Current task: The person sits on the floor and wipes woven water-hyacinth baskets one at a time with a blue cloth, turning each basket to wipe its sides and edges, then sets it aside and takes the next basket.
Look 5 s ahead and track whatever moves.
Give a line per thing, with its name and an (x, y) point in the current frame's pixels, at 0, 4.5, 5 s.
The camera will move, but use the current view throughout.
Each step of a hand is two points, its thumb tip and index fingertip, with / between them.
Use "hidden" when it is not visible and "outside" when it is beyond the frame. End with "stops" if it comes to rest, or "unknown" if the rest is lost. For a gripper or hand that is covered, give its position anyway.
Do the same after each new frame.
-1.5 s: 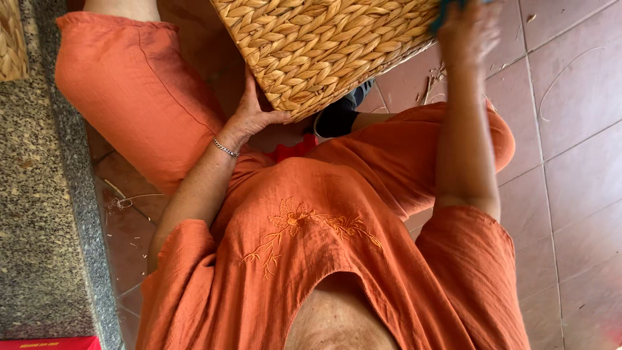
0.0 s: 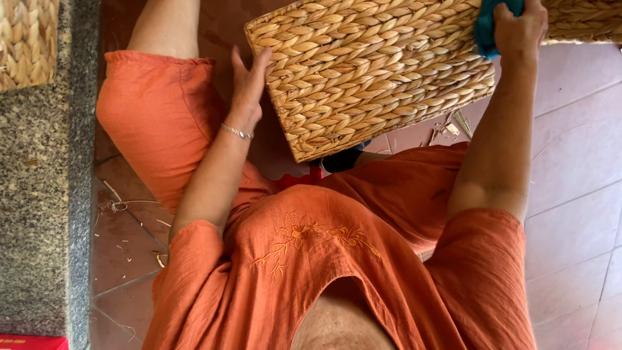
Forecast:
woven water-hyacinth basket: (371, 73) (345, 45) (350, 50)
blue cloth: (489, 27) (283, 69) (370, 57)
left hand: (270, 44)/(237, 40) (284, 124)/(246, 77) (271, 45)/(237, 1)
right hand: outside (331, 92)/(304, 68) unknown

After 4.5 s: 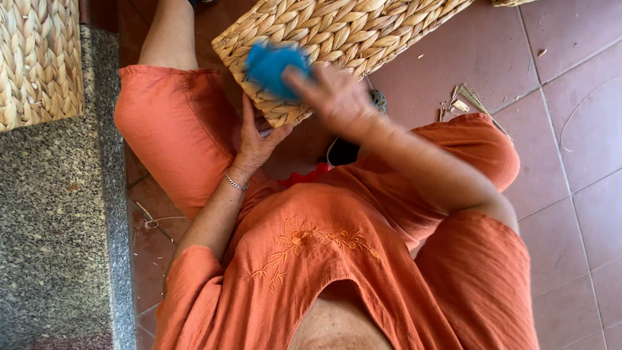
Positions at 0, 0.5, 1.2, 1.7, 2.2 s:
woven water-hyacinth basket: (335, 41) (338, 43) (343, 45) (380, 12) outside
blue cloth: (276, 70) (356, 42) outside outside hidden
left hand: (288, 126)/(248, 88) (258, 46)/(220, 11) outside outside outside

